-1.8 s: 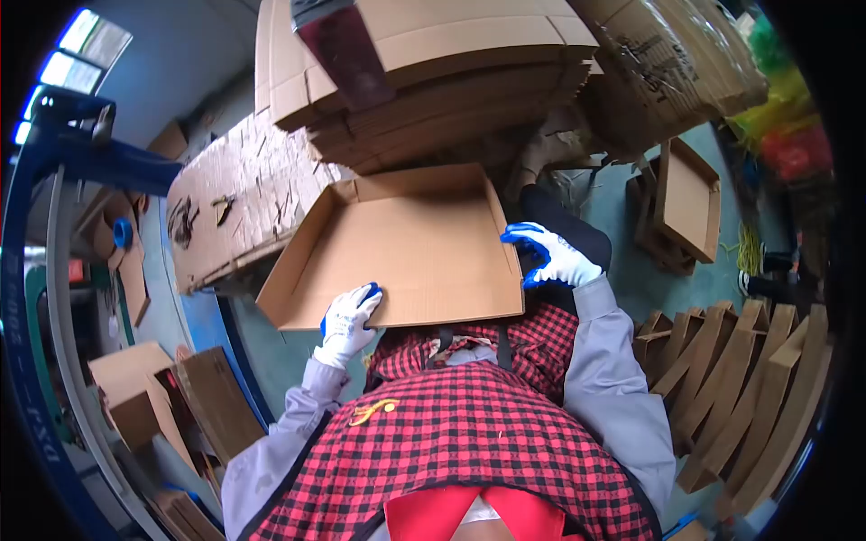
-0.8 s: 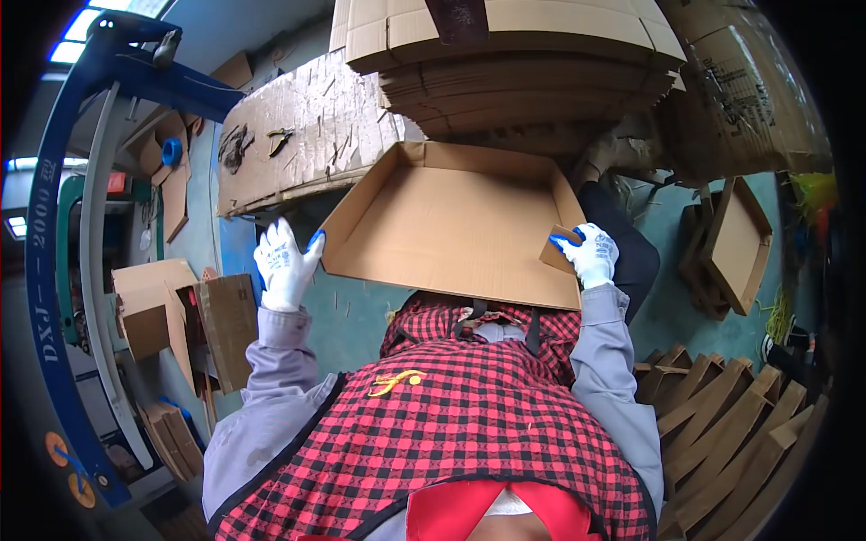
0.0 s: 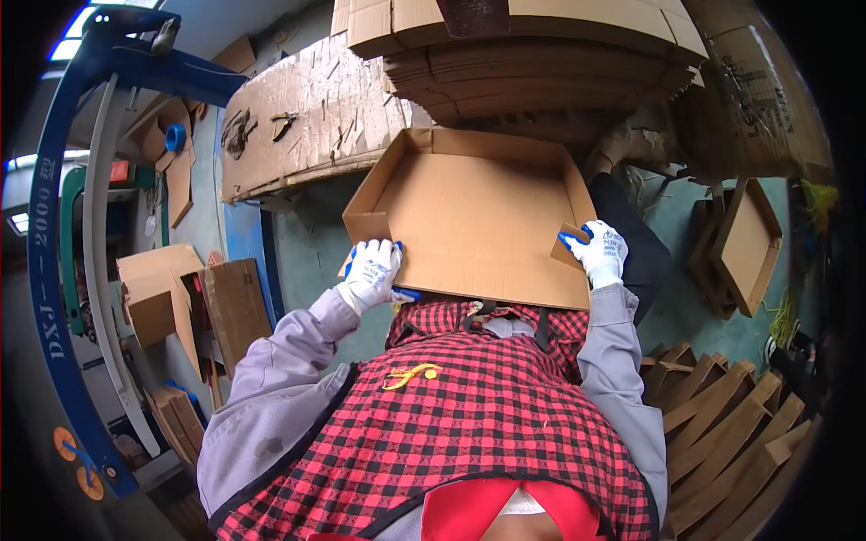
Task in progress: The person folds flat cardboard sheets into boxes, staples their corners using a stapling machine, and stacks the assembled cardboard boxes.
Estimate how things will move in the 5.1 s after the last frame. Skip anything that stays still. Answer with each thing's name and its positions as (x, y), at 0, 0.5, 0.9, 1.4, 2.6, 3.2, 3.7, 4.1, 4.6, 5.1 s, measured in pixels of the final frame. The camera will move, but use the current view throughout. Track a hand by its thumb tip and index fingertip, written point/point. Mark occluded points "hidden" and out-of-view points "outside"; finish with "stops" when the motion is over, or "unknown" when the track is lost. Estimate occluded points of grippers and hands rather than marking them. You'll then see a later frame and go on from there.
brown cardboard tray box: (471, 219) (475, 205) (455, 200) (459, 226) (378, 90) (367, 116) (377, 106) (369, 129) (641, 230) (718, 104)
left hand: (410, 287)/(392, 247) (402, 228)/(385, 212) (508, 250)/(538, 197) (429, 196)/(459, 165) outside outside outside (186, 138)/(226, 95) (323, 62)/outside (477, 191)/outside
right hand: (566, 237)/(585, 234) (569, 263)/(579, 251) (549, 250)/(565, 233) (608, 180)/(589, 165) (542, 5)/outside (536, 32)/outside (572, 46)/(572, 19) unknown

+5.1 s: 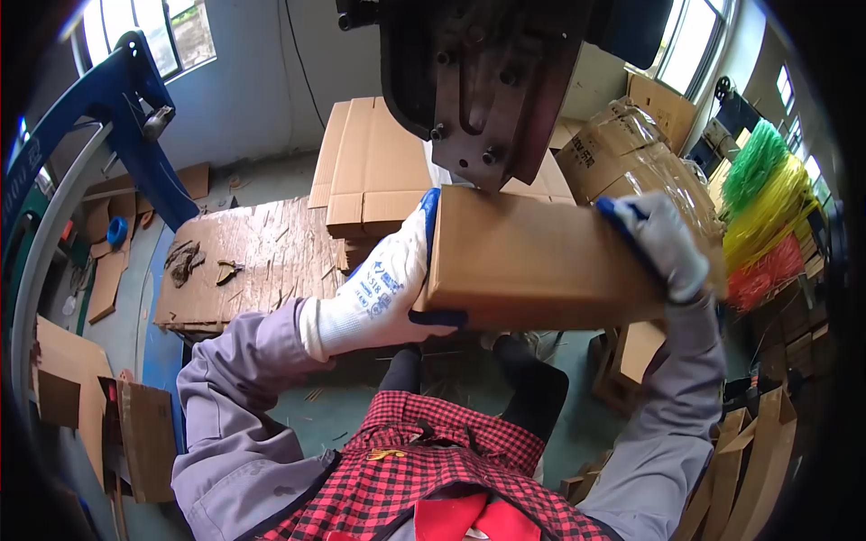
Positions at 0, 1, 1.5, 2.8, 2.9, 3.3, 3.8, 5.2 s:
brown cardboard tray box: (555, 264) (538, 270) (525, 285) (649, 361) (656, 355) (662, 348) (671, 335) (658, 341)
creased brown cardboard box blank: (399, 162) (399, 162) (399, 162) (399, 162) (399, 162) (399, 162) (399, 162) (541, 220)
left hand: (450, 322)/(451, 201) (408, 296)/(405, 183) (399, 331)/(395, 223) (481, 384)/(486, 342) (482, 383)/(488, 343) (491, 378)/(491, 344) (490, 371)/(492, 339) (427, 319)/(442, 277)
right hand: (620, 206)/(623, 213) (575, 151)/(586, 159) (597, 222)/(590, 199) (636, 375)/(642, 372) (634, 369)/(642, 364) (639, 360)/(646, 354) (646, 343)/(654, 338) (584, 382)/(603, 363)

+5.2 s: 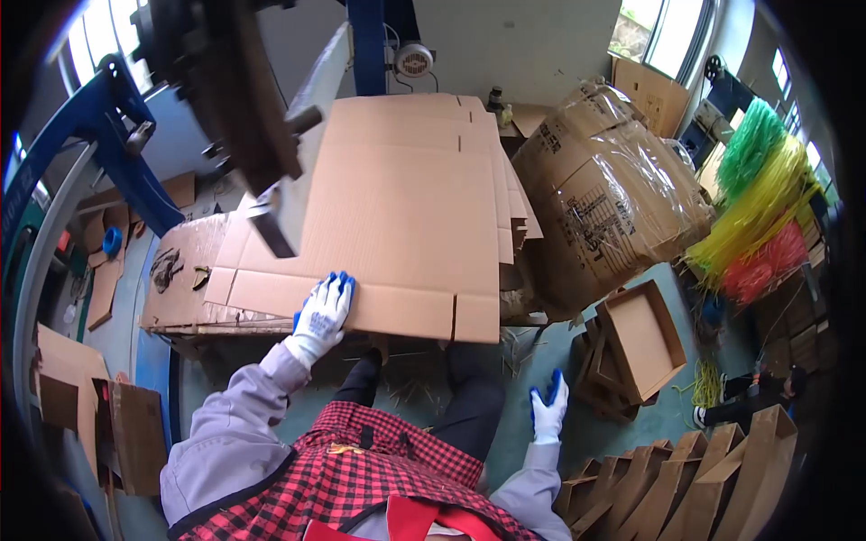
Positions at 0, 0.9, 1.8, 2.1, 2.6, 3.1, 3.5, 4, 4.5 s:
creased brown cardboard box blank: (379, 216) (228, 363) (330, 335) (341, 341) (325, 365) (332, 379) (299, 383) (306, 354) (311, 296)
left hand: (341, 324)/(349, 281) (69, 463)/(43, 418) (251, 381)/(226, 337) (268, 376)/(250, 341) (263, 397)/(261, 360) (266, 397)/(291, 367) (290, 370)/(314, 366) (248, 327)/(267, 320) (219, 218)/(232, 204)
right hand: (533, 394)/(556, 373) (240, 430)/(234, 415) (394, 389)/(409, 364) (406, 374)/(416, 348) (417, 363)/(420, 348) (369, 380)/(362, 383) (382, 367)/(346, 389) (368, 315)/(346, 349) (342, 274)/(348, 249)

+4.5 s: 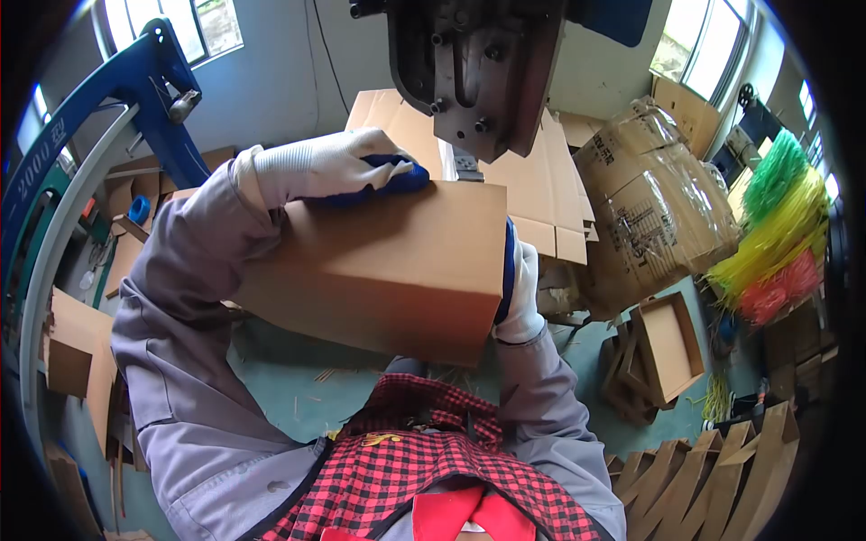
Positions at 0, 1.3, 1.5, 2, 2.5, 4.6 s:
creased brown cardboard box blank: (372, 277) (377, 264) (396, 236) (388, 266) (438, 327) (474, 347)
left hand: (388, 172)/(390, 163) (380, 145)/(380, 151) (340, 113)/(341, 120) (344, 144)/(345, 147) (404, 338)/(405, 337) (448, 358)/(452, 351)
right hand: (479, 248)/(483, 226) (487, 222)/(489, 211) (501, 210)/(502, 196) (495, 239)/(502, 218) (550, 375)/(572, 364) (536, 368)/(547, 356)

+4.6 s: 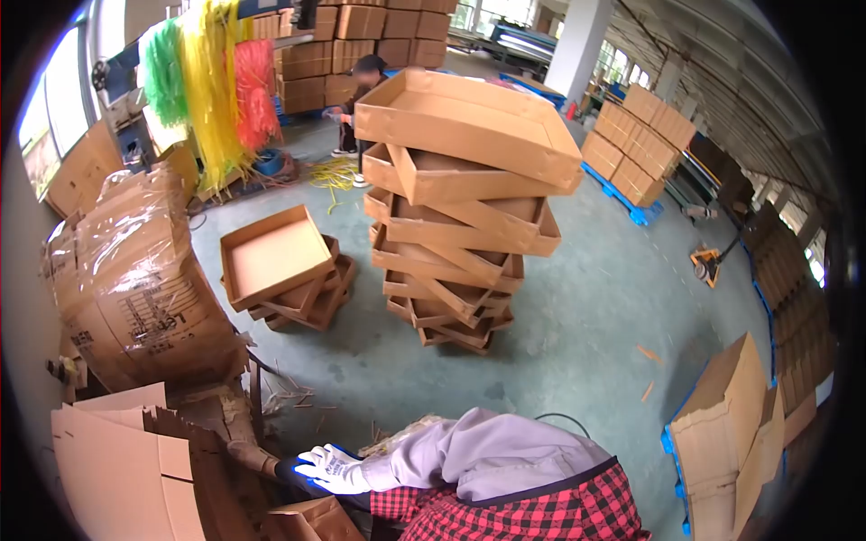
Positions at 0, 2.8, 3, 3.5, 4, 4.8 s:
creased brown cardboard box blank: (314, 522) outside outside outside outside outside

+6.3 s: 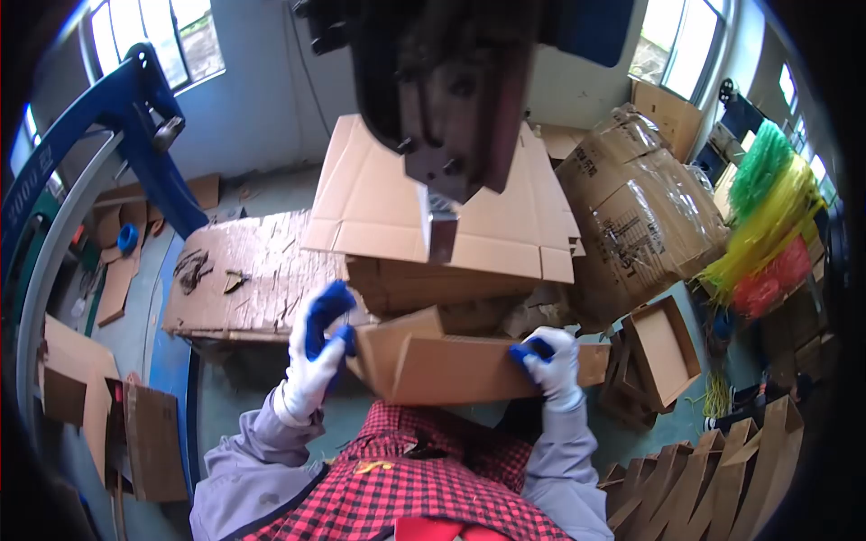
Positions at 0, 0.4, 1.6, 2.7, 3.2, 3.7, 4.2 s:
creased brown cardboard box blank: (467, 365) (444, 327) (532, 292) (525, 325) (488, 328) (414, 355) (433, 375)
left hand: (370, 354)/(361, 311) (413, 385)/(373, 295) (436, 331)/(425, 233) (340, 358)/(328, 295) (322, 367)/(320, 338) (334, 396)/(351, 375) (354, 414)/(370, 391)
right hand: (514, 356)/(524, 350) (556, 304)/(560, 319) (585, 205)/(599, 214) (594, 268)/(607, 293) (585, 354)/(579, 350) (555, 366)/(570, 336) (501, 413)/(492, 386)

